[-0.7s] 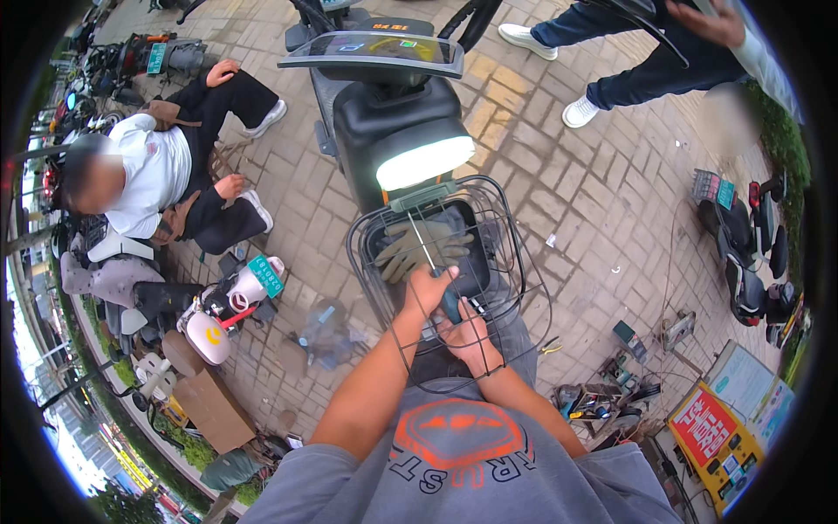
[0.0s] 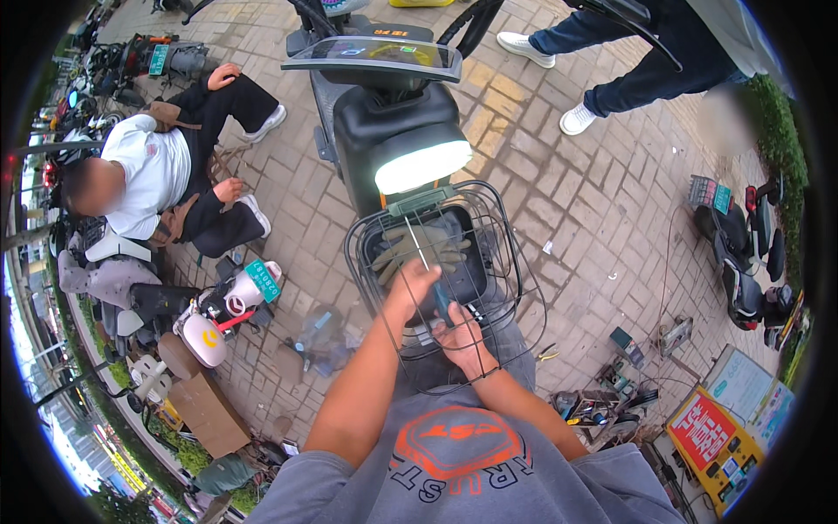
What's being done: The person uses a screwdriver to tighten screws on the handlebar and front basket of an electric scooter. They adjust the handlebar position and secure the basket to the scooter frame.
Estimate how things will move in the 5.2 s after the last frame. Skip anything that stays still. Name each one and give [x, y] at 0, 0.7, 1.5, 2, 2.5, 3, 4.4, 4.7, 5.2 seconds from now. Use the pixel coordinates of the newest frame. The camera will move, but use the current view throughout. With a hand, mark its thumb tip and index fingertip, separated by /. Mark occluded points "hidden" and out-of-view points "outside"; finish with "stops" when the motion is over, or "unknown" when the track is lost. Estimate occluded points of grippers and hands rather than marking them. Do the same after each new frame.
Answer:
teal-handled screwdriver: [436, 283] [428, 287] [433, 279] [424, 290] [417, 288] [407, 285] [429, 279] stops
black wire scooter basket: [436, 272] [434, 266] [416, 272] [429, 269] [432, 268] [457, 268] [465, 272] stops
left hand: [439, 268]/[437, 263] [413, 214]/[416, 215] [376, 201]/[376, 208] [374, 210]/[374, 225] [358, 210]/[352, 213] [461, 207]/[477, 190] [473, 198]/[475, 188] stops
right hand: [453, 303]/[448, 304] [447, 310]/[438, 315] [445, 305]/[442, 310] [432, 312]/[428, 312] [425, 307]/[423, 307] [413, 306]/[411, 304] [428, 305]/[435, 297] stops

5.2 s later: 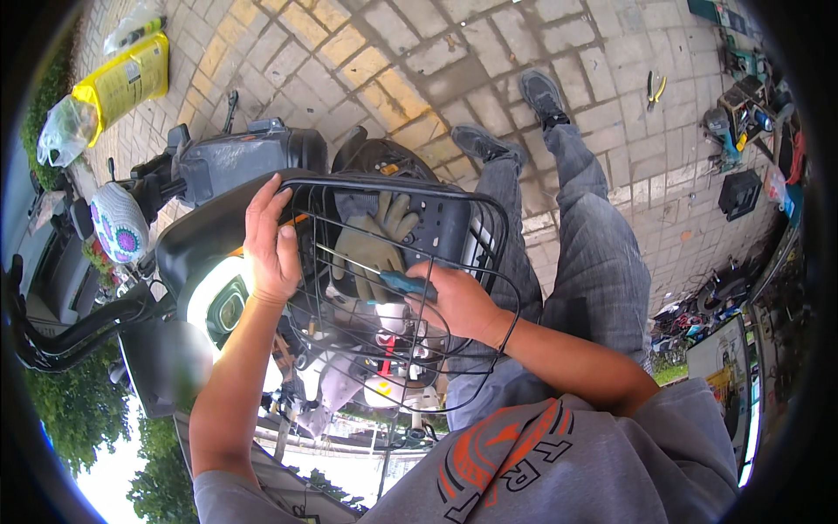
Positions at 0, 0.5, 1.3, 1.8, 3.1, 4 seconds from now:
teal-handled screwdriver: [384, 276] [383, 278] [387, 266] [398, 261] [442, 214] [458, 176]
black wire scooter basket: [390, 259] [390, 260] [392, 261] [390, 264] [404, 242] [414, 236]
left hand: [287, 225]/[286, 189] [287, 224]/[286, 190] [293, 226]/[292, 190] [299, 221]/[294, 188] [347, 175]/[329, 145] [349, 164]/[334, 146]
right hand: [411, 300]/[412, 276] [410, 303]/[412, 280] [426, 266]/[422, 271] [444, 255]/[440, 259] [479, 247]/[467, 215] [485, 154]/[479, 178]

